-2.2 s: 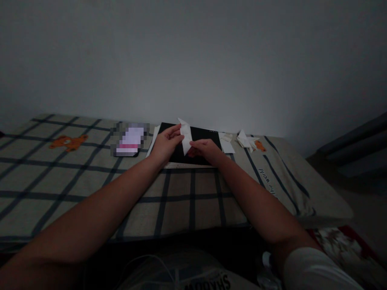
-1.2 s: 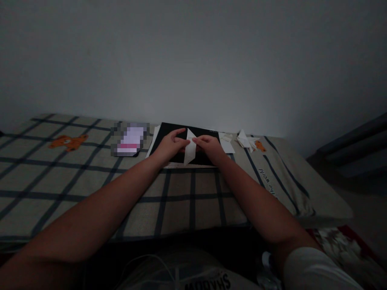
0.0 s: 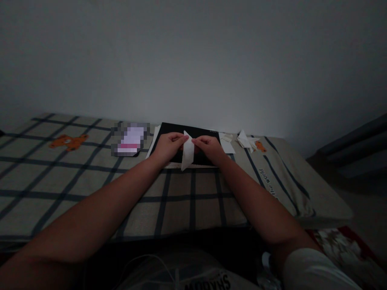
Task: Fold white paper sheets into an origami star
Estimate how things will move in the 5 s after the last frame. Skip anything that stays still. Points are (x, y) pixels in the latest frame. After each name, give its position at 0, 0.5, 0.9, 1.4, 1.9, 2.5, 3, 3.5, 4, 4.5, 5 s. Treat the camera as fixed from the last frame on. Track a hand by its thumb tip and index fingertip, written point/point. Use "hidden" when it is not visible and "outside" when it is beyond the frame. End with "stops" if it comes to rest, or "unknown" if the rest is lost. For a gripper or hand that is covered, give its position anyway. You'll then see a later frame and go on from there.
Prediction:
left hand: (191, 137)/(188, 139) (192, 136)/(189, 138) (190, 134)/(188, 137) (187, 132)/(186, 135) (187, 138)/(187, 138) (188, 140)/(187, 141) (188, 141)/(187, 142) (188, 141)/(186, 143) (187, 140)/(186, 142) (187, 142)/(186, 145) (187, 147)/(187, 148)
right hand: (192, 140)/(194, 147) (191, 140)/(192, 148) (192, 140)/(192, 149) (189, 143)/(189, 148) (194, 140)/(192, 141) (192, 142)/(190, 143) (191, 144)/(190, 145) (190, 143)/(190, 146) (191, 144)/(191, 145) (193, 146)/(192, 147) (193, 149)/(193, 151)

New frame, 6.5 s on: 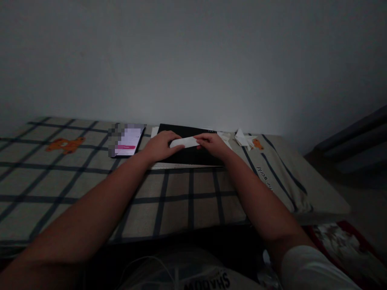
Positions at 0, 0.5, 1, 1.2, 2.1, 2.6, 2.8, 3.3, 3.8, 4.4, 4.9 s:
white folded origami paper: (187, 143) (183, 147) (176, 137) (176, 134) (179, 134) (183, 135) (185, 137) (189, 142) (187, 142) (187, 140) (187, 138)
left hand: (184, 145)/(183, 141) (184, 144)/(182, 147) (176, 134)/(175, 137) (175, 132)/(174, 134) (177, 130)/(177, 132) (182, 133)/(182, 134) (186, 136)/(187, 134) (190, 141)/(189, 139) (190, 142)/(184, 141) (189, 145)/(183, 137) (187, 147)/(182, 134)
right hand: (196, 142)/(190, 140) (195, 143)/(192, 140) (188, 159)/(186, 149) (187, 172)/(182, 154) (181, 170)/(176, 155) (181, 159)/(179, 153) (188, 141)/(185, 140) (191, 139)/(187, 136) (193, 134)/(191, 135) (191, 139)/(195, 141) (191, 138)/(194, 142)

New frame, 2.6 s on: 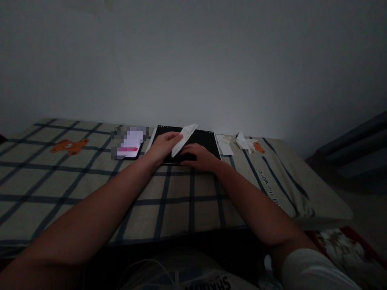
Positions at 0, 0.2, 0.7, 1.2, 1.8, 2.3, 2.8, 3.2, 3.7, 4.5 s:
white folded origami paper: (184, 138) (187, 140) (190, 145) (189, 145) (189, 143) (189, 141) (189, 139) (188, 145) (187, 145) (185, 146)
left hand: (184, 136)/(184, 137) (188, 139)/(189, 137) (192, 144)/(191, 142) (192, 145)/(186, 144) (190, 147)/(185, 140) (188, 149)/(184, 137) (184, 145)/(179, 132) (182, 145)/(182, 135) (191, 157)/(191, 150) (185, 153)/(184, 148)
right hand: (183, 162)/(180, 156) (190, 143)/(186, 143) (193, 142)/(189, 139) (194, 137)/(193, 138) (192, 142)/(196, 144) (192, 141)/(195, 145) (199, 137)/(200, 145) (195, 147)/(196, 153) (197, 147)/(194, 145) (192, 157)/(188, 152)

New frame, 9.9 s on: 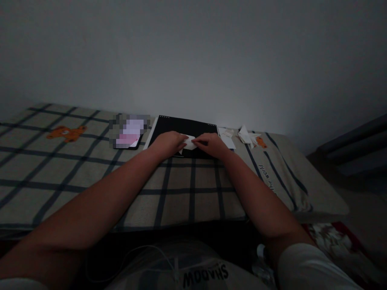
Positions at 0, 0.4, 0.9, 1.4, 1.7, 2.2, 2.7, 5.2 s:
right hand: (195, 144)/(191, 143) (196, 145)/(195, 144) (197, 144)/(195, 144) (197, 146)/(195, 147) (199, 141)/(196, 142) (196, 143)/(197, 142) (196, 145)/(197, 146) (199, 153)/(197, 155)

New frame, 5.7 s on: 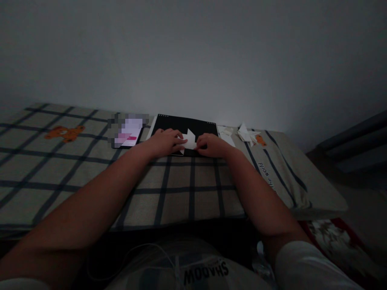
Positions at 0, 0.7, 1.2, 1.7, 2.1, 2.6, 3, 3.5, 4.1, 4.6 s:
white folded origami paper: (189, 142) (189, 141) (192, 143) (194, 142) (194, 133) (193, 129) (192, 131) stops
left hand: (184, 147)/(186, 143) (181, 151)/(186, 143) (186, 152)/(189, 147) (187, 153)/(187, 150) (185, 135)/(180, 136) (186, 132)/(184, 136) (184, 131)/(183, 131) (187, 130)/(184, 130) (184, 128)/(181, 134) (183, 128)/(183, 129)
right hand: (198, 151)/(196, 154) (196, 143)/(194, 143) (196, 141)/(197, 136) (199, 142)/(197, 134) (201, 133)/(204, 132) (200, 129)/(201, 130) stops

